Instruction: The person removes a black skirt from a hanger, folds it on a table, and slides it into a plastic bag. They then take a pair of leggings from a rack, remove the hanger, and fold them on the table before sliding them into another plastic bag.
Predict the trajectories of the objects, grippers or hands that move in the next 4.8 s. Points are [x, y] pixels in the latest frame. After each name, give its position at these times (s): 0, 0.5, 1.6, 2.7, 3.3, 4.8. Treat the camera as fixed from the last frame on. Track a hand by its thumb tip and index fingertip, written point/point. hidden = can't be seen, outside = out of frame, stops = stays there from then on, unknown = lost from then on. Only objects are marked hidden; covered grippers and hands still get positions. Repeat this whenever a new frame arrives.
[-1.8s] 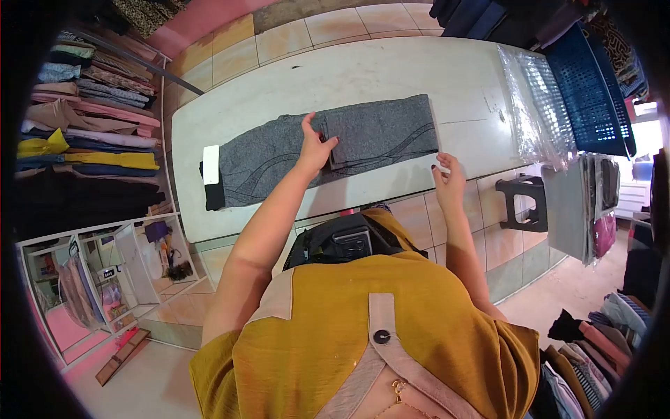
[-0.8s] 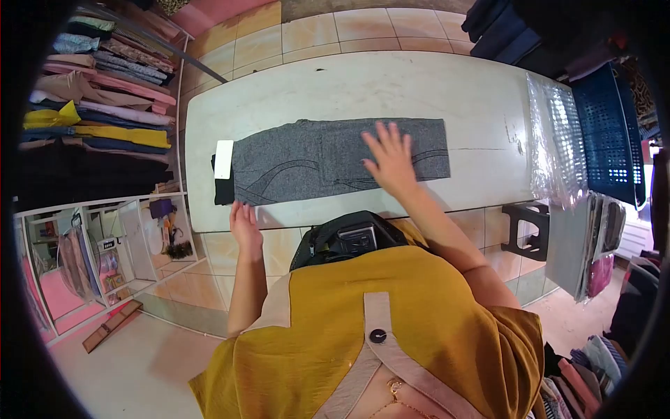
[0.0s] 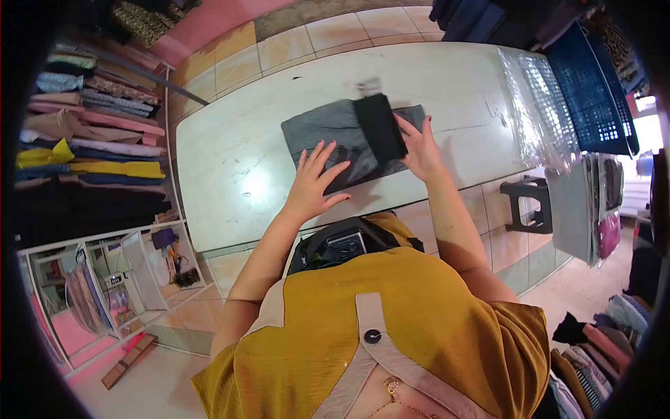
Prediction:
gray leggings with black waistband: [351, 141] [362, 150] [405, 148] [386, 153] [382, 153] [388, 144]
left hand: [344, 195]/[342, 161] [318, 144]/[313, 118] [356, 145]/[363, 135] [395, 95]/[390, 93] [385, 101]/[389, 96] [380, 100]/[371, 86]
right hand: [421, 117]/[390, 116] [405, 148]/[405, 137] [428, 129]/[439, 115] [423, 93]/[428, 85] [428, 94]/[421, 72] [416, 139]/[415, 115]

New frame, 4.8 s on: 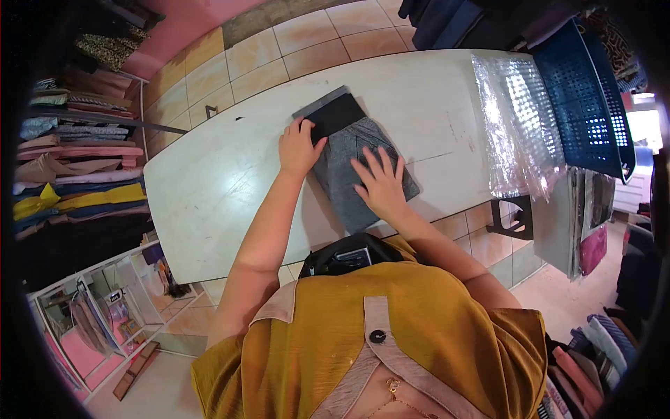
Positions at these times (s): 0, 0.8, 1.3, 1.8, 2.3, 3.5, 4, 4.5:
gray leggings with black waistband: [354, 159] [379, 158] [376, 152] [378, 162] [445, 156] stops
clear plastic bag: hidden hidden hidden hidden hidden [520, 127] [531, 127] [402, 145]
left hand: [324, 138]/[312, 124] [334, 131]/[329, 135] [323, 151]/[316, 118] [325, 174]/[321, 147] [340, 164]/[346, 139] [395, 155]/[386, 135] [373, 124]/[369, 116] [321, 166]/[323, 152]
right hand: [362, 181]/[359, 157] [373, 220]/[366, 205] [378, 211]/[387, 199] [404, 220]/[407, 213] [402, 169]/[421, 146] [507, 107]/[511, 109] [486, 114]/[491, 112] [354, 200]/[355, 189]

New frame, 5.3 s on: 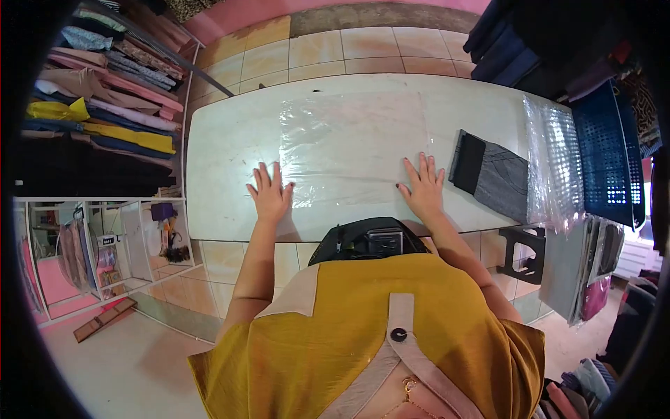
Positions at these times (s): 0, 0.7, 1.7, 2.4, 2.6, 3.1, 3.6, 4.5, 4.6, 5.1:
gray leggings with black waistband: [492, 175] [495, 176] [445, 156] [450, 156] [467, 165] [465, 188] [421, 194] [403, 159] [403, 158] [394, 158]
clear plastic bag: [351, 150] [357, 149] [335, 156] [331, 157] [337, 157] [340, 155] [358, 157] [399, 158] [396, 157] [396, 152]
left hand: [293, 184]/[275, 164] [326, 169]/[328, 148] [442, 179]/[428, 169] [384, 176]/[373, 157] [367, 200]/[366, 177] [362, 190]/[367, 173] [376, 189]/[382, 173] [380, 209]/[349, 186] [378, 211]/[352, 194] [378, 217]/[364, 199]

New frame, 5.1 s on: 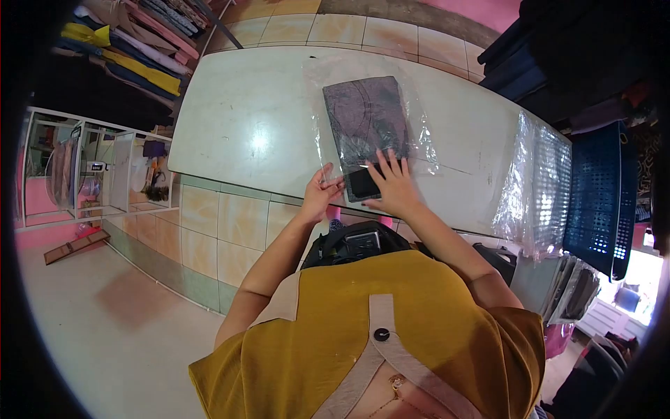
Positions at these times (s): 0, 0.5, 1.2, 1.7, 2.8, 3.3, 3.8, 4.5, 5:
gray leggings with black waistband: [366, 131] [358, 99] [359, 99] [371, 121] stops
clear plastic bag: [368, 124] [365, 116] [367, 118] [377, 137] [379, 132] [378, 133] [378, 123] stops
left hand: [338, 184]/[330, 164] [337, 186]/[329, 165] [331, 187]/[318, 163] [307, 197]/[312, 190] [340, 188]/[353, 170] [325, 196]/[341, 181] [332, 165]/[333, 163] [318, 157]/[314, 159] [364, 192]/[371, 162]
right hand: [369, 196]/[371, 160] [362, 155]/[356, 124] [428, 156]/[429, 150] [432, 186]/[434, 181] [438, 166]/[431, 146] [426, 194]/[417, 187] [429, 162]/[424, 165] [388, 187]/[382, 163] [396, 186]/[394, 160]

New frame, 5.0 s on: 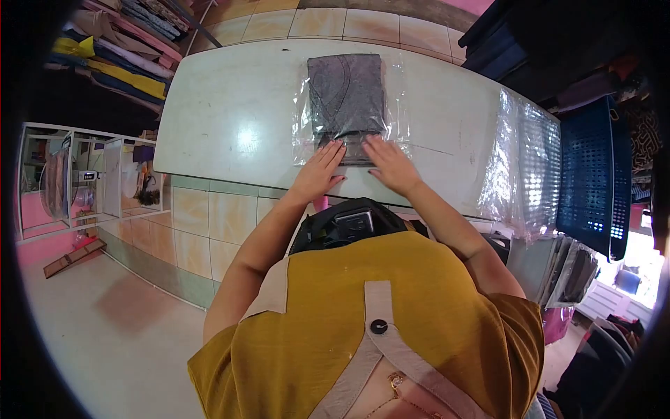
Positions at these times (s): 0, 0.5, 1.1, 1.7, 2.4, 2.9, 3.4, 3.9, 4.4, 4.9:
gray leggings with black waistband: [345, 108] [345, 108] [355, 114] [361, 139] [367, 140] [369, 141] [376, 141] stops
clear plastic bag: [350, 109] [352, 110] [362, 112] [364, 137] [368, 139] [370, 140] [375, 140] [376, 139] [375, 141] [372, 135]
left hand: [341, 178]/[344, 147] [346, 175]/[345, 145] [350, 127]/[346, 119] [305, 130]/[308, 131] [318, 132]/[304, 116] [322, 126]/[313, 122] [349, 136]/[339, 107] [338, 117]/[329, 97] [361, 84]/[361, 82] [305, 131]/[298, 120]
right hand: [373, 170]/[368, 144] [380, 171]/[376, 151] [441, 121]/[451, 105] [417, 147]/[434, 129] [391, 148]/[398, 127] [390, 149]/[398, 127] [429, 107]/[444, 99] [432, 99]/[434, 97] [431, 102]/[433, 98] [414, 138]/[418, 118]

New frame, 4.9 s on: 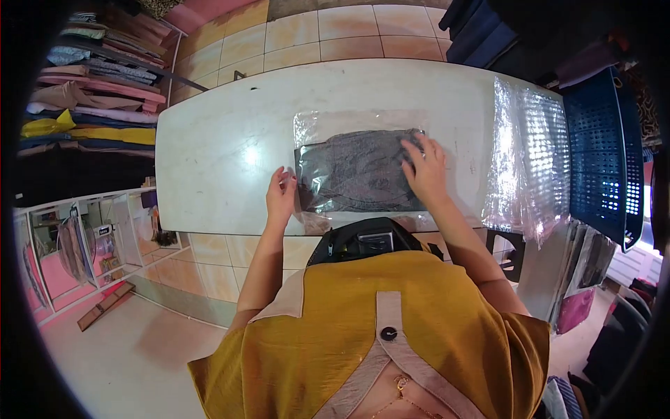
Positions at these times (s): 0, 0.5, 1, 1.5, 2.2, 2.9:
gray leggings with black waistband: [359, 172] [364, 173] [375, 214] [388, 291] [548, 313] [578, 305]
clear plastic bag: [360, 170] [365, 175] [379, 219] [390, 296] [552, 315] [578, 308]
left hand: [292, 176]/[284, 164] [314, 176]/[313, 174] [331, 231]/[330, 223] [347, 306]/[345, 293] [516, 320]/[516, 307] [569, 309]/[569, 307]
right hand: [405, 163]/[405, 142] [417, 170]/[431, 151] [420, 207]/[433, 188] [424, 281]/[430, 267] [565, 314]/[570, 304] [592, 298]/[594, 290]

